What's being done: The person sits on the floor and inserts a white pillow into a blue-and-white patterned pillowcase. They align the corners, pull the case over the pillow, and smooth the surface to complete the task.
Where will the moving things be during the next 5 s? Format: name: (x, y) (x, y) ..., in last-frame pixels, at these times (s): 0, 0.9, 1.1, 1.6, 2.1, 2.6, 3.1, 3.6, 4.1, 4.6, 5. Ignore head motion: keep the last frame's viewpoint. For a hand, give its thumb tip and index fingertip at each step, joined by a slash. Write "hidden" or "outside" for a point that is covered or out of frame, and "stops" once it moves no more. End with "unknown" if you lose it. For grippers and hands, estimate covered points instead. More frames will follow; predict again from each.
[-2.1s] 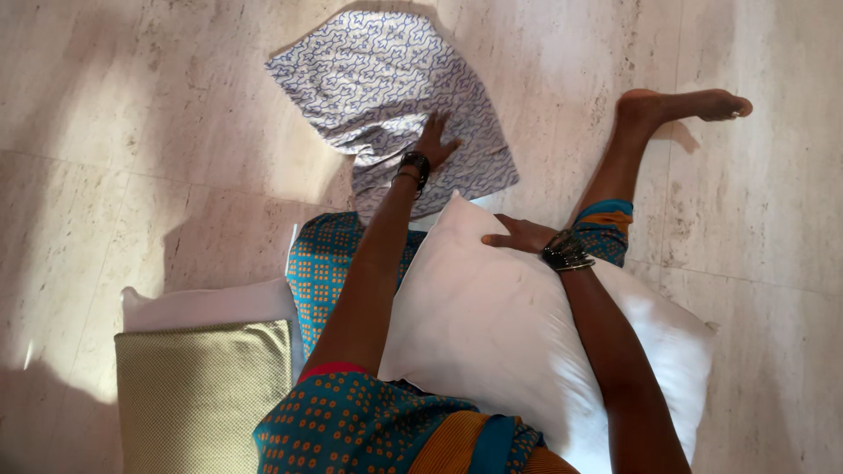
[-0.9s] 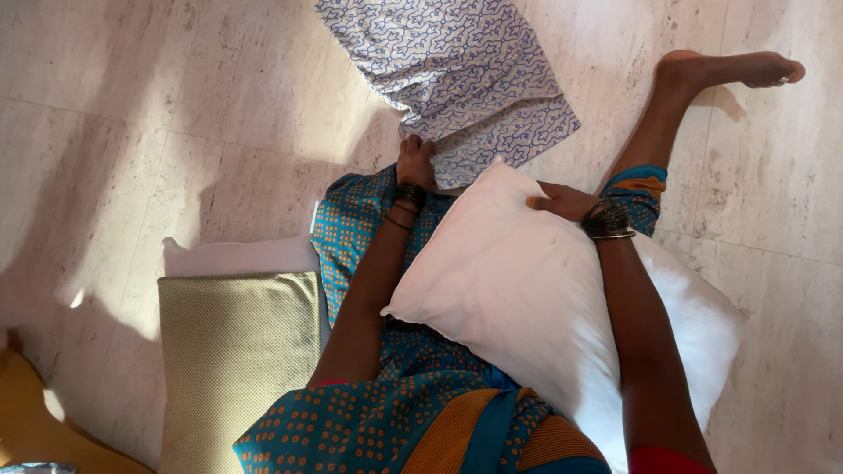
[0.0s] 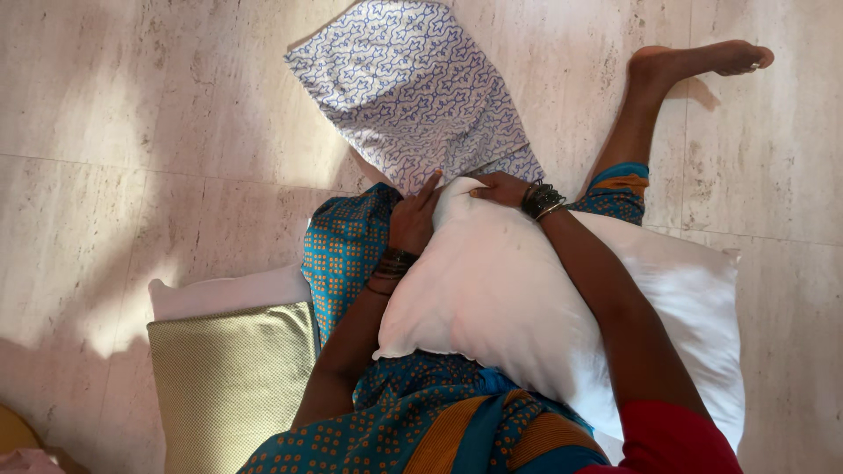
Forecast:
white pillow: (553, 296) (570, 272) (569, 261) (569, 273) (579, 268) (563, 283) (554, 277) (550, 291) (550, 291) (555, 290) (573, 278)
blue-and-white patterned pillowcase: (411, 95) (396, 107) (398, 109) (406, 113) (391, 144) (396, 134) (395, 129) (427, 129) (483, 151) (489, 146) (482, 143)
left hand: (424, 206)/(434, 185) (411, 225)/(413, 200) (409, 223)/(412, 197) (414, 221)/(419, 192) (461, 238)/(463, 198) (457, 205)/(450, 188) (501, 114)/(506, 107) (542, 131)/(545, 129) (515, 192)/(524, 184) (423, 230)/(416, 214) (437, 221)/(425, 206)
right hand: (472, 195)/(466, 189) (463, 201)/(467, 177) (441, 252)/(421, 212) (481, 205)/(463, 184) (461, 203)/(463, 187) (527, 156)/(551, 139) (525, 176)/(526, 137) (519, 176)/(523, 155) (517, 180)/(518, 158) (484, 203)/(482, 174) (468, 236)/(446, 213)

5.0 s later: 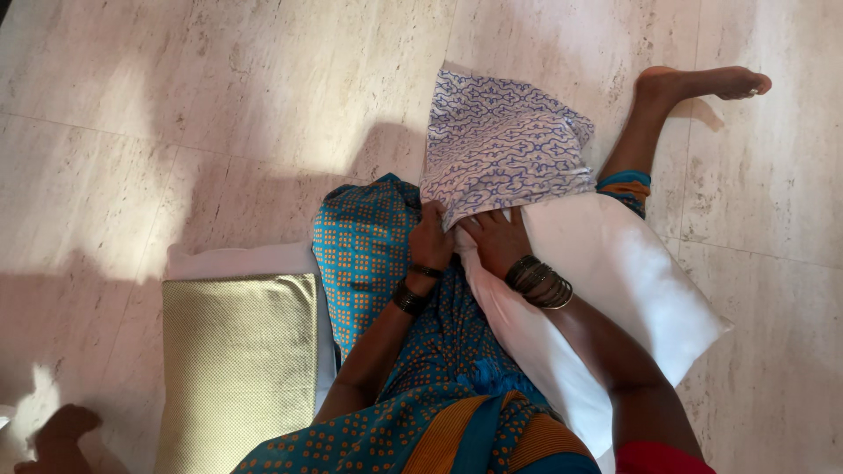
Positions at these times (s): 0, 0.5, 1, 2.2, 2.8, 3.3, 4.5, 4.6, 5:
white pillow: (586, 290) (610, 272) (612, 270) (593, 261) (567, 218) (564, 221) (549, 200) (533, 201) (491, 206)
blue-and-white patterned pillowcase: (503, 147) (550, 133) (529, 167) (527, 159) (478, 106) (452, 109) (517, 96) (516, 101) (498, 101)
left hand: (452, 223)/(441, 207) (490, 187)/(484, 181) (556, 257)/(555, 246) (521, 260)/(516, 244) (503, 182)/(493, 184) (519, 128)/(522, 124) (516, 220)/(516, 207) (494, 210)/(487, 199) (498, 220)/(492, 184)
right hand: (481, 240)/(461, 215) (543, 198)/(546, 174) (518, 190)/(519, 169) (642, 190)/(637, 189) (505, 220)/(503, 179) (497, 218)/(498, 182) (465, 220)/(469, 199) (454, 245)/(451, 225) (543, 234)/(547, 226)

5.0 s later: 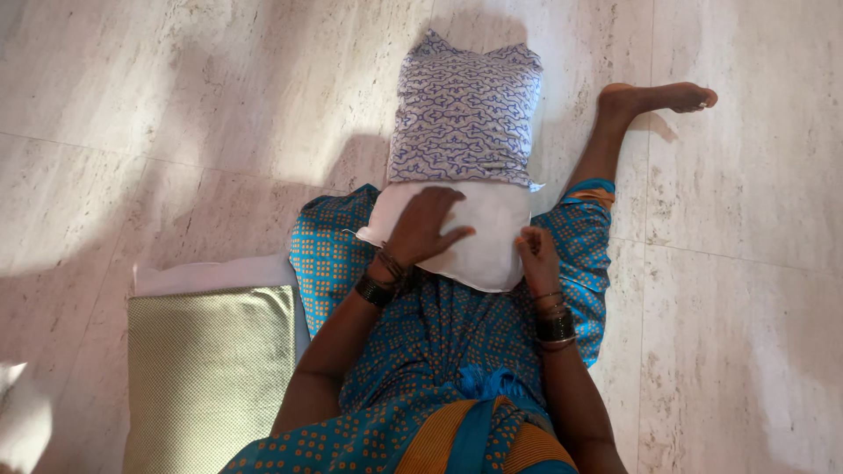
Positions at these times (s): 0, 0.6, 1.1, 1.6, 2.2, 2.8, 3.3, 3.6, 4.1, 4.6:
white pillow: (461, 217) (431, 202) (406, 229) (479, 276) (464, 246) (460, 203) (448, 205) (454, 210) (446, 242) (481, 241)
blue-and-white patterned pillowcase: (465, 116) (453, 108) (446, 93) (511, 135) (510, 157) (515, 120) (506, 116) (514, 119) (562, 132) (577, 152)
left hand: (468, 230)/(460, 196) (443, 226)/(434, 199) (418, 248)/(409, 222) (431, 239)/(429, 223) (431, 245)/(429, 237) (445, 233)/(463, 228) (430, 236)/(447, 234) (428, 233)/(447, 239) (463, 249)/(466, 267) (478, 201)/(465, 168)
right hand: (513, 242)/(517, 234) (501, 188)/(525, 167) (437, 184)/(439, 182) (364, 296)/(358, 286) (518, 235)/(543, 218) (528, 203)/(550, 182) (508, 212)/(518, 177) (516, 202)/(515, 195) (470, 251)/(463, 235) (526, 234)/(526, 215)

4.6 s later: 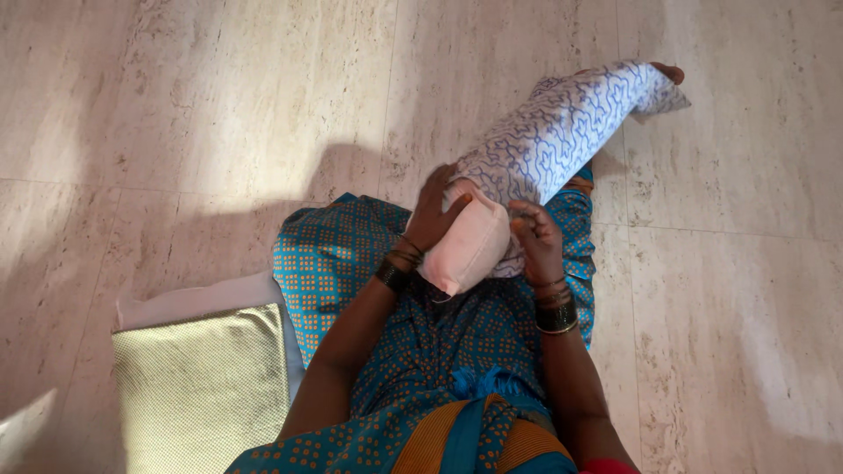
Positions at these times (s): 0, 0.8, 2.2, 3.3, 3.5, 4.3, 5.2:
white pillow: (468, 237) (456, 263) (505, 339) (557, 145) (528, 167) (523, 174) (510, 189)
blue-and-white patterned pillowcase: (553, 138) (406, 165) (401, 205) (390, 96) (407, 151) (408, 170) (375, 165)
left hand: (460, 197)/(444, 165) (433, 234)/(413, 218) (408, 286)/(400, 291) (402, 263)/(396, 268) (412, 240)/(404, 242) (428, 172)/(421, 142) (468, 163)/(468, 144)
right hand: (511, 225)/(510, 207) (426, 237)/(420, 226) (470, 150)/(471, 152) (410, 136)/(428, 135) (401, 201)/(416, 199) (410, 246)/(417, 242) (450, 251)/(452, 240)

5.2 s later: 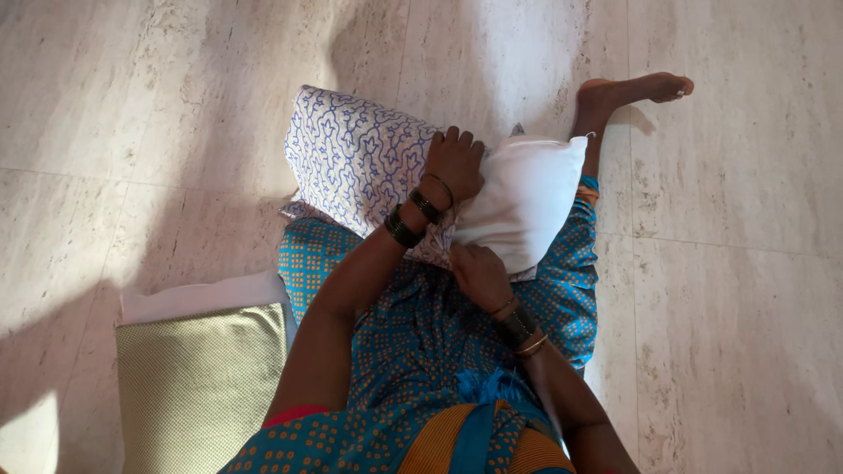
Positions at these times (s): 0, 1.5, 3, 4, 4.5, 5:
blue-and-white patterned pillowcase: (382, 169) (428, 144) (442, 138) (423, 179) (435, 182) (424, 185)
left hand: (473, 170)/(474, 152) (526, 222)/(531, 210) (499, 247)/(505, 224) (349, 203)/(349, 192) (380, 172)/(378, 157) (373, 182)/(378, 170)
right hand: (453, 256)/(455, 246) (504, 172)/(518, 163) (461, 211)/(469, 187) (427, 207)/(433, 183) (451, 216)/(457, 192) (440, 226)/(444, 200)

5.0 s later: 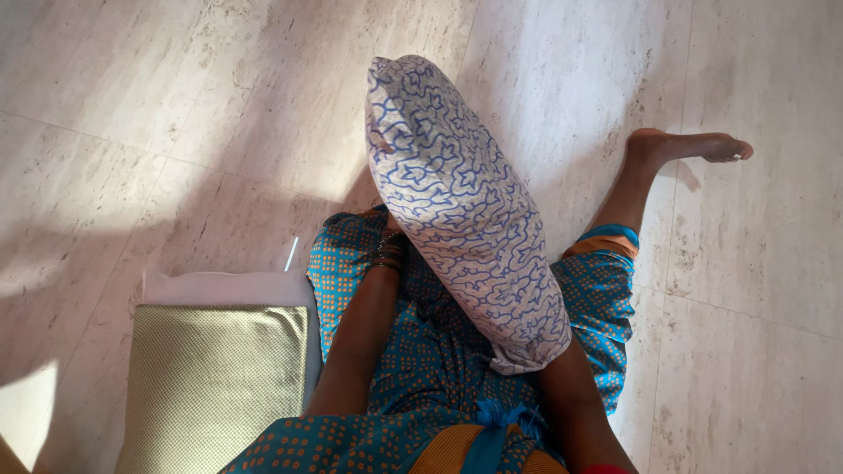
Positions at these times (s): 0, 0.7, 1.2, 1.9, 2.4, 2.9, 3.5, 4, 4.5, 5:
white pillow: hidden hidden hidden (481, 253) (580, 284) (495, 291) hidden hidden hidden hidden
blue-and-white patterned pillowcase: (468, 211) (468, 185) (460, 199) (430, 187) (522, 217) (479, 191) (486, 204) (505, 199) (508, 199) (514, 198)
left hand: (419, 200)/(425, 189) (444, 210)/(455, 199) (443, 215)/(458, 205) (433, 217)/(454, 207) (413, 208)/(435, 197) (494, 284)/(491, 253) (431, 229)/(432, 197) (468, 267)/(472, 264) (475, 272)/(473, 266) (473, 185)/(464, 156)
right hand: (478, 253)/(485, 228) (463, 242)/(467, 216) (434, 295)/(427, 269) (541, 234)/(569, 213) (667, 232)/(670, 232) (473, 249)/(461, 244) (578, 266)/(566, 264) (592, 233)/(589, 223) (516, 206)/(534, 192) (517, 199)/(534, 181)

